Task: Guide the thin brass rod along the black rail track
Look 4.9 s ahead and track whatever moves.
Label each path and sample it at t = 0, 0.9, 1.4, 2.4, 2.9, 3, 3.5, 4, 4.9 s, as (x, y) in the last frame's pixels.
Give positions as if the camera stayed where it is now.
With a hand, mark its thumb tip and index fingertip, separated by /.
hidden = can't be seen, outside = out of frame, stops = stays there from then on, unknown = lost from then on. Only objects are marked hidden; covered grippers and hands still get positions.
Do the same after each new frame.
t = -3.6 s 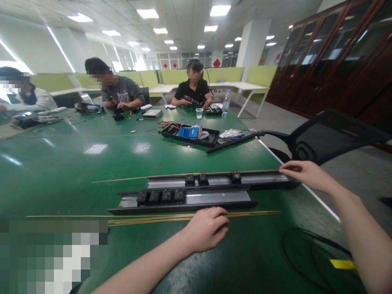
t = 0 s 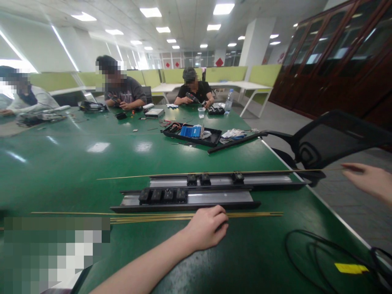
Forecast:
right hand: (343, 172)/(343, 167) (249, 172)/(245, 171) (243, 171)/(242, 173) (246, 172)/(246, 173) (250, 172)/(249, 174) (250, 172)/(249, 174) (254, 171)/(253, 173) (255, 172)/(255, 173) (258, 171)/(258, 173)

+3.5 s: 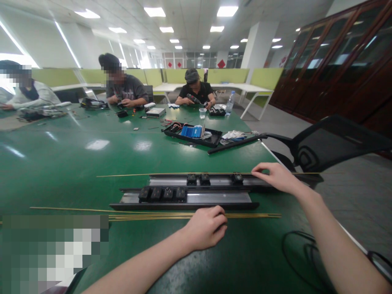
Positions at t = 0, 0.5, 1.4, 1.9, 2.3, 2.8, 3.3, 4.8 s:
right hand: (253, 173)/(253, 175) (255, 173)/(254, 175) (258, 173)/(257, 175) (259, 173)/(258, 175) (263, 173)/(262, 175) (271, 174)/(269, 174) (282, 174)/(280, 174) (299, 175)/(298, 174)

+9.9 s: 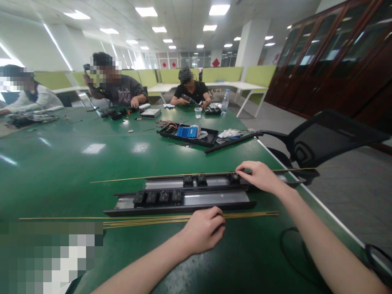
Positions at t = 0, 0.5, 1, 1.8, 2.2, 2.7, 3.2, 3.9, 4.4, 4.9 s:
right hand: (238, 172)/(237, 174) (238, 172)/(237, 174) (239, 172)/(238, 174) (239, 172)/(239, 174) (240, 172)/(240, 174) (241, 172)/(240, 173) (242, 172)/(242, 173) (246, 171)/(245, 173) (247, 172)/(246, 173) (252, 171)/(252, 172)

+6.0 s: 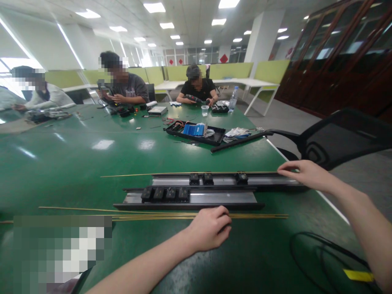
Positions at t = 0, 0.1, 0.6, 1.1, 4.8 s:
right hand: (279, 172)/(279, 174) (282, 171)/(282, 174) (305, 172)/(305, 173) (316, 171)/(319, 172) (357, 172)/(363, 175)

